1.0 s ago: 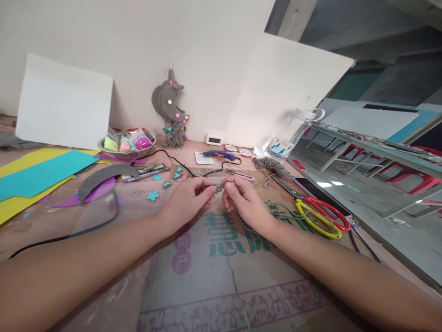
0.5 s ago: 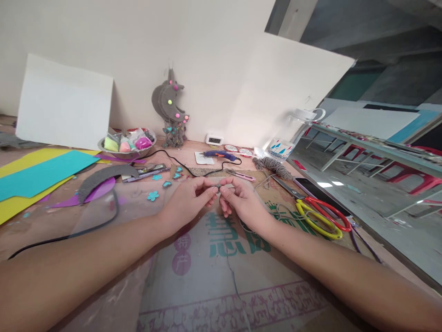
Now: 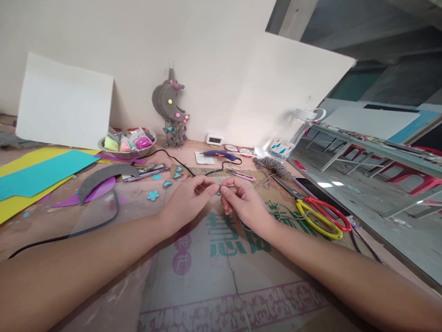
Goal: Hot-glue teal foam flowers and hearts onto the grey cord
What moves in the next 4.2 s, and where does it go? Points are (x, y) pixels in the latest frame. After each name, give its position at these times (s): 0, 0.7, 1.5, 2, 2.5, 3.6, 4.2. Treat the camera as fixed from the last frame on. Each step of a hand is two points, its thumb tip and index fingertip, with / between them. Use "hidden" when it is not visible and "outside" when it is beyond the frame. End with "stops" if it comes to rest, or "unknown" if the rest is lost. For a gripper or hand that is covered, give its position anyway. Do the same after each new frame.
blue hot glue gun: (223, 155) (223, 155) (223, 155) (219, 147) stops
right hand: (221, 187)/(223, 190) (267, 146)/(263, 160) (238, 145)/(241, 156) (222, 153)/(225, 156) (223, 162)/(224, 153) (222, 159)/(224, 154) (222, 158)/(223, 154)

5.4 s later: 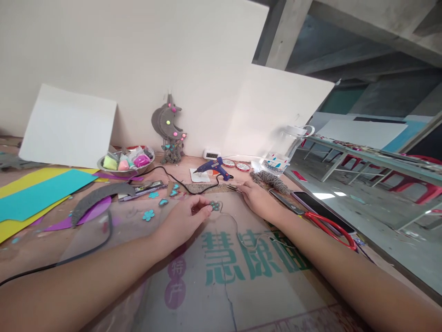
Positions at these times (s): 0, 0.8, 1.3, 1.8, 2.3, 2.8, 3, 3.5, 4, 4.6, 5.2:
small metal thread snips: (235, 187) (226, 205) (224, 207) (224, 207) (224, 206) (237, 192) stops
grey cord with teal foam flower: (215, 206) (213, 203) (213, 205) (213, 205) (213, 205) (214, 204) (215, 205) (218, 208) (215, 214) (215, 215) (218, 211)
left hand: (210, 206)/(211, 210) (208, 205)/(208, 208) (207, 207)/(209, 209) (207, 207)/(209, 209) (207, 207)/(209, 209) (209, 205)/(210, 210) (212, 205)/(210, 213) (212, 210)/(215, 216) (213, 205)/(213, 214) (209, 198)/(217, 200) (216, 216)/(216, 219)
right hand: (241, 191)/(230, 187) (229, 212)/(224, 202) (227, 214)/(224, 203) (228, 213)/(225, 205) (229, 213)/(225, 204) (238, 198)/(233, 189) (241, 192)/(240, 177) (221, 211)/(222, 216) (220, 213)/(222, 220) (220, 215)/(221, 220) (220, 215)/(218, 212)

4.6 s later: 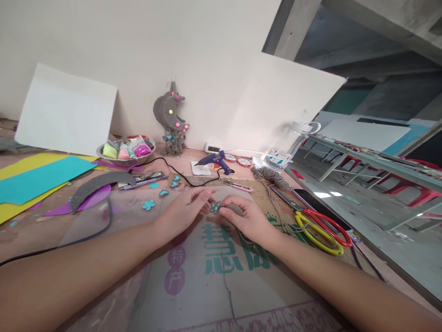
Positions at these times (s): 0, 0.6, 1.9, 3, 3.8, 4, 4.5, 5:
small metal thread snips: (238, 186) (238, 186) (239, 189) (229, 196) (225, 197) (225, 197) (224, 200) (228, 188)
grey cord with teal foam flower: (215, 207) (219, 204) (217, 201) (211, 197) (215, 202) (215, 202) (215, 203) (213, 196)
left hand: (211, 191)/(218, 193) (217, 208)/(216, 212) (213, 202)/(213, 205) (210, 195)/(211, 197) (211, 200)/(214, 205) (211, 200)/(213, 206) (211, 200)/(213, 206) (210, 196)/(211, 198)
right hand: (221, 208)/(222, 213) (221, 208)/(218, 205) (243, 193)/(241, 192) (234, 199)/(225, 189) (231, 203)/(221, 193) (231, 203)/(221, 194) (230, 204)/(222, 198) (235, 193)/(228, 180)

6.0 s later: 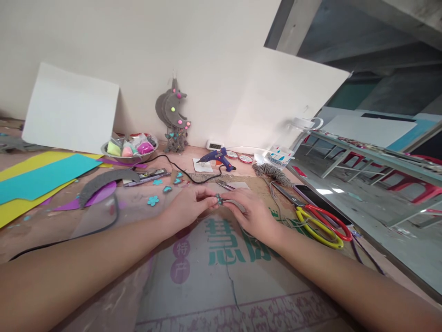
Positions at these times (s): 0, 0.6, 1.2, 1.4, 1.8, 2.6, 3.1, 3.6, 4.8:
left hand: (218, 200)/(219, 202) (217, 196)/(217, 200) (217, 197)/(217, 201) (217, 197)/(217, 202) (218, 197)/(217, 200) (217, 199)/(218, 202) (218, 199)/(219, 202) (215, 201)/(215, 208) (211, 186)/(218, 193)
right hand: (227, 205)/(220, 200) (233, 194)/(237, 203) (232, 197)/(231, 202) (232, 198)/(231, 202) (239, 202)/(238, 206) (231, 194)/(225, 197) (226, 202)/(227, 207) stops

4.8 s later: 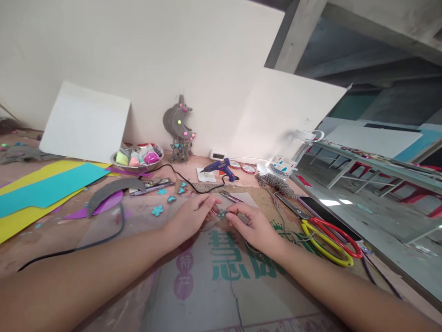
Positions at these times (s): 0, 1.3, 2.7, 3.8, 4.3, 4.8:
small metal thread snips: (231, 197) (231, 197) (234, 196) (232, 206) stops
grey cord with teal foam flower: (222, 213) (225, 209) (220, 207) stops
left hand: (215, 197)/(221, 204) (219, 205)/(224, 209) (218, 202)/(217, 208) stops
right hand: (228, 214)/(227, 219) (228, 211)/(231, 221) (241, 203)/(237, 198) (236, 209)/(231, 204) (235, 211)/(229, 205) (235, 210)/(231, 202)

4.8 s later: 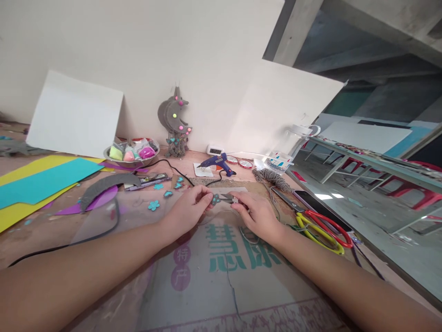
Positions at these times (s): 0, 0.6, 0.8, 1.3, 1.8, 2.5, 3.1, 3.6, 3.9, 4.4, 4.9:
small metal thread snips: (230, 199) (228, 200) (227, 200) (235, 191) (230, 194) (230, 195) (227, 194) stops
left hand: (213, 194)/(213, 199) (214, 197)/(212, 203) (214, 198)/(212, 203) (213, 197)/(212, 202) (212, 194)/(211, 200) (214, 196)/(211, 201) (215, 197)/(217, 206) (216, 203)/(216, 210) (218, 206)/(215, 214) (218, 205)/(216, 213) (219, 204)/(218, 211)
right hand: (233, 204)/(228, 197) (231, 205)/(227, 197) (231, 205)/(228, 197) (238, 196)/(232, 188) (235, 195)/(230, 188) (235, 196)/(230, 192) (222, 207)/(222, 214) (228, 200)/(226, 211) (227, 201)/(225, 206) stops

